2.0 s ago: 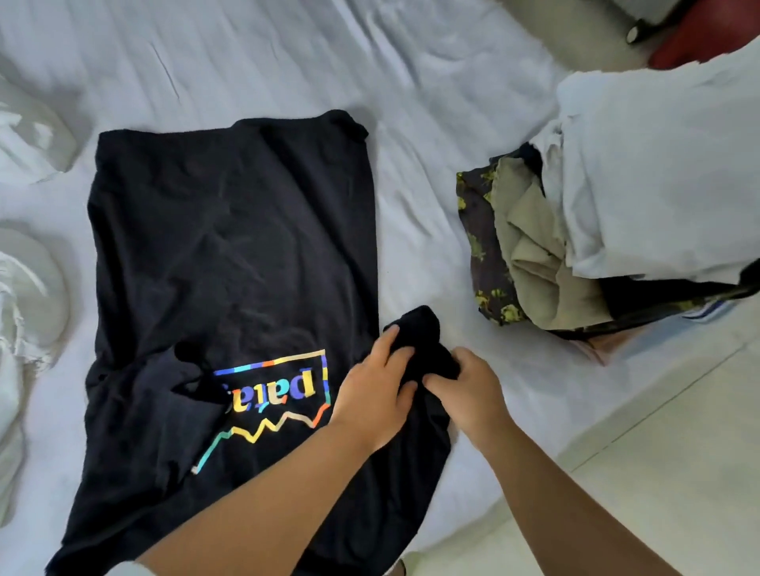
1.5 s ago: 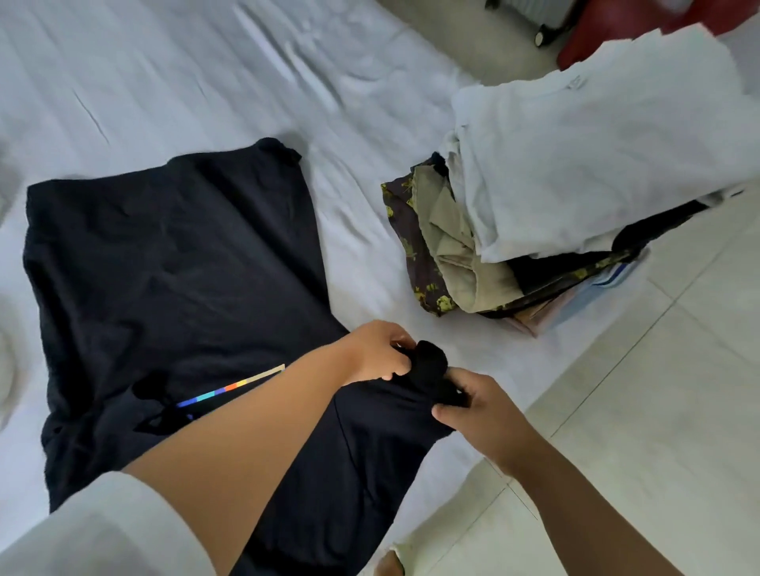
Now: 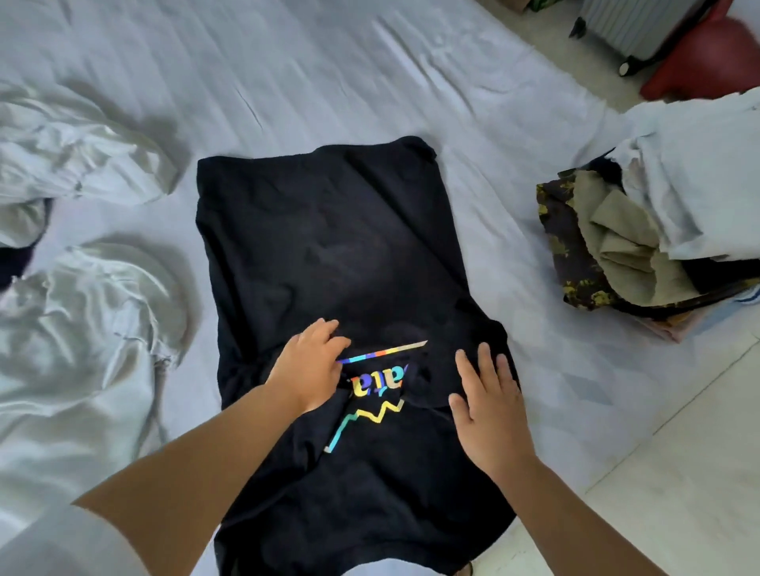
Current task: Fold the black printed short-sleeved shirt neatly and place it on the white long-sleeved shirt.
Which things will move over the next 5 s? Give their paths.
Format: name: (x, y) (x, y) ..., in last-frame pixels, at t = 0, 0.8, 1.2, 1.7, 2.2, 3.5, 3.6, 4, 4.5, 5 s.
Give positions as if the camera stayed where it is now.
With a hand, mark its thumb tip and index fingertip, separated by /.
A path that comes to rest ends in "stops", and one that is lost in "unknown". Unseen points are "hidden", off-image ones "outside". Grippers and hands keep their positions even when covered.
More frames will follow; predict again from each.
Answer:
black printed T-shirt: (350, 344) (354, 342) (360, 345) (368, 428) (357, 328) (365, 318) (360, 310) (356, 308) (257, 313) (248, 316)
left hand: (339, 356)/(347, 328) (269, 517)/(279, 509) (268, 539)/(296, 502) outside (193, 294)/(198, 309) (375, 273)/(353, 236) (320, 243)/(287, 218) (351, 299)/(333, 264) (209, 298)/(186, 260) (224, 324)/(198, 282)
right hand: (451, 388)/(460, 345) (470, 474)/(457, 456) (501, 491)/(448, 462) (529, 574)/(499, 564) (443, 247)/(479, 274) (440, 268)/(462, 220) (442, 266)/(464, 219) (435, 265)/(429, 207) (277, 272)/(273, 201) (261, 300)/(265, 255)

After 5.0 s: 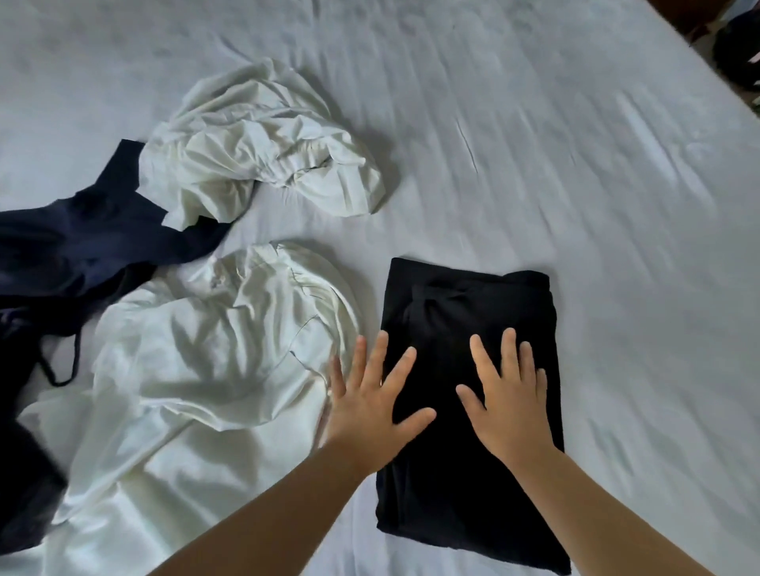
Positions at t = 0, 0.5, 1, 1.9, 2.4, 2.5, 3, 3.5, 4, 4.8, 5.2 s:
black printed T-shirt: (463, 410) (465, 398) (474, 371) (490, 413) outside outside hidden hidden hidden hidden hidden
left hand: (431, 407)/(410, 342) (433, 299)/(419, 265) (435, 262)/(432, 279) (449, 456)/(450, 384) outside/(586, 463) outside/(724, 481) unknown
right hand: (460, 381)/(478, 331) (458, 369)/(483, 329) (457, 364)/(482, 327) (527, 395)/(516, 353) (729, 555)/(739, 479) outside unknown

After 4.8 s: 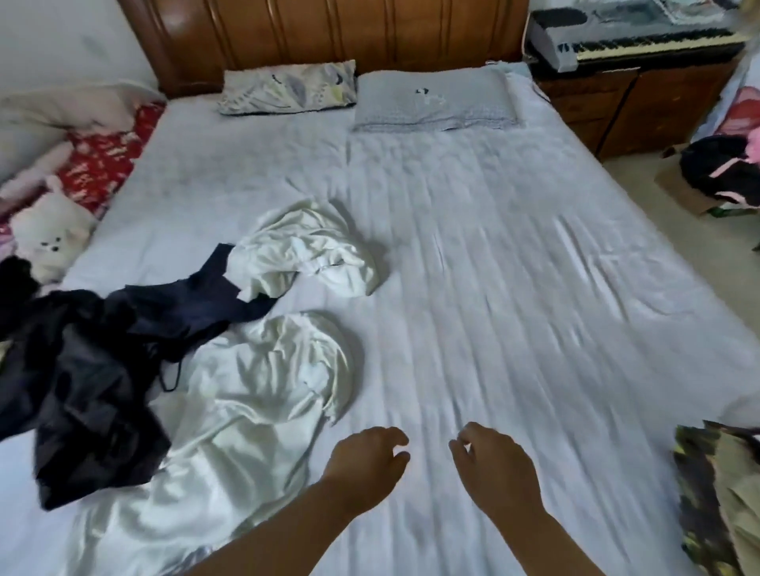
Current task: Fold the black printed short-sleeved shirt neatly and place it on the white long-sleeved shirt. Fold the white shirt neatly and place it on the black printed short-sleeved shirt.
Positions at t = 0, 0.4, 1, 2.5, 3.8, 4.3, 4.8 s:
white satin shirt with lace trim: (232, 439) (232, 439) (266, 423) (225, 471) (485, 523) (420, 305) (428, 210)
left hand: (407, 444)/(410, 429) (187, 479)/(199, 467) (242, 362)/(236, 338) outside (21, 499)/outside unknown
right hand: (452, 433)/(455, 435) (251, 448)/(262, 453) (270, 345)/(276, 337) (285, 288)/(309, 329) unknown

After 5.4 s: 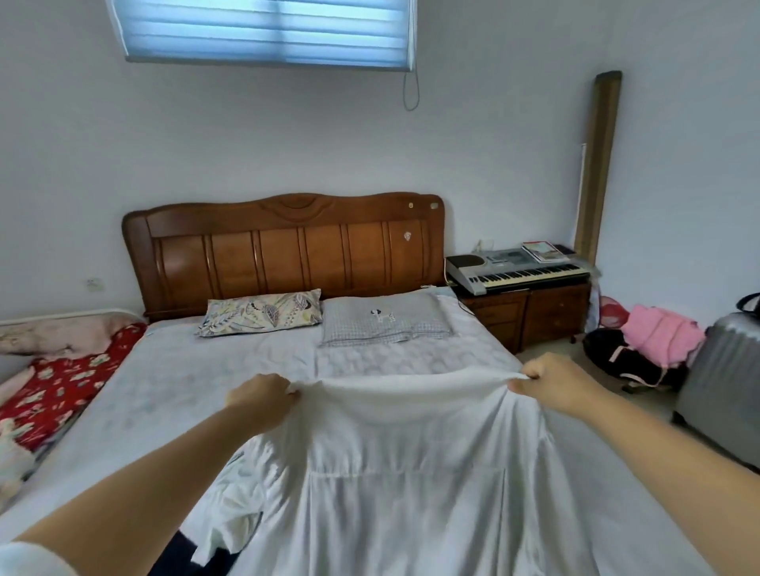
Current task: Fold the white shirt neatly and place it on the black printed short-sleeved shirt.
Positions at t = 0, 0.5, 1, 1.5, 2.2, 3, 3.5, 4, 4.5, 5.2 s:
white satin shirt with lace trim: (410, 487) (392, 368) (397, 405) outside outside outside outside outside outside outside
left hand: (293, 386)/(284, 401) (302, 246)/(305, 238) (286, 380)/(302, 361) outside outside outside outside outside outside outside
right hand: (510, 383)/(540, 389) (486, 240)/(474, 238) (508, 343)/(499, 330) outside outside outside outside outside outside outside

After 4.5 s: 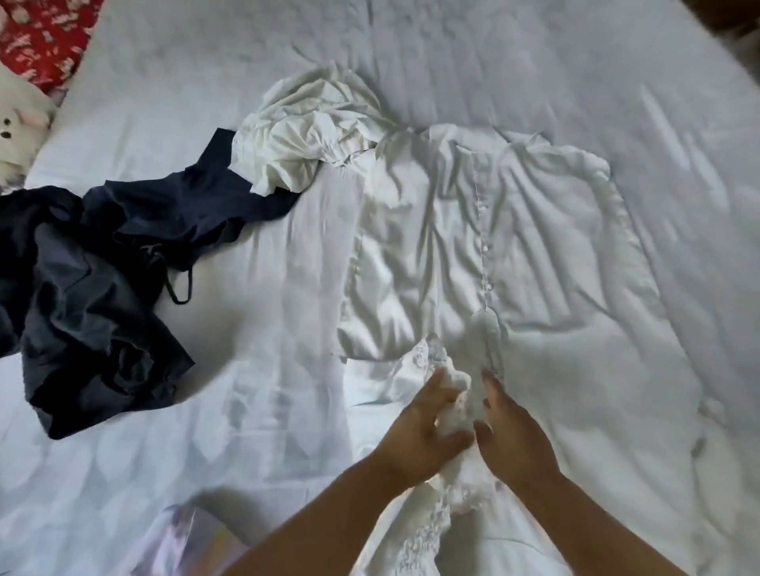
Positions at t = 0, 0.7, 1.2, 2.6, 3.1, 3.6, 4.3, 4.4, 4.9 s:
white satin shirt with lace trim: (499, 350) (523, 333) (570, 333) (523, 367) (521, 348) (539, 350) (526, 398) (526, 398) (531, 447)
left hand: (474, 435)/(476, 389) (558, 418)/(517, 368) (659, 472)/(656, 418) (479, 451)/(481, 413) (612, 422)/(623, 386) (575, 397)/(595, 400) outside/(428, 521) outside/(411, 539) outside
right hand: (473, 414)/(481, 359) (719, 458)/(737, 443) outside (598, 467)/(586, 427) (625, 569)/(678, 539) outside outside outside outside

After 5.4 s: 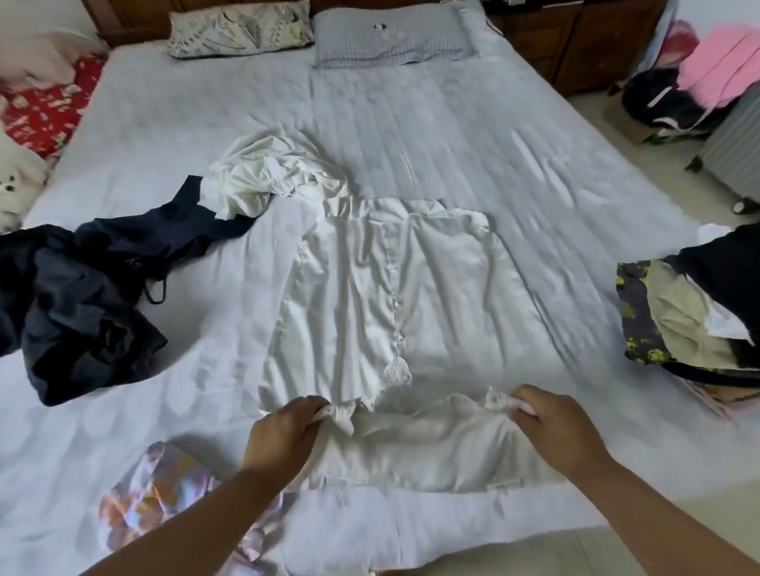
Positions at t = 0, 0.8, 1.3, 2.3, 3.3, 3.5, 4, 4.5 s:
white satin shirt with lace trim: (410, 350) (399, 262) (398, 280) (398, 296) (339, 272) (327, 263) (336, 277) (328, 283)
left hand: (319, 414)/(324, 409) (342, 208)/(340, 203) (376, 266)/(372, 249) (460, 321)/(441, 280) (317, 289)/(307, 257) (282, 304)/(281, 280) (313, 302)/(326, 267) (273, 320)/(271, 318)
right hand: (510, 410)/(516, 416) (460, 213)/(467, 200) (417, 260)/(425, 244) (481, 300)/(488, 261) (342, 257)/(331, 216) (279, 274)/(275, 238) (318, 305)/(325, 300) (321, 308)/(315, 304)

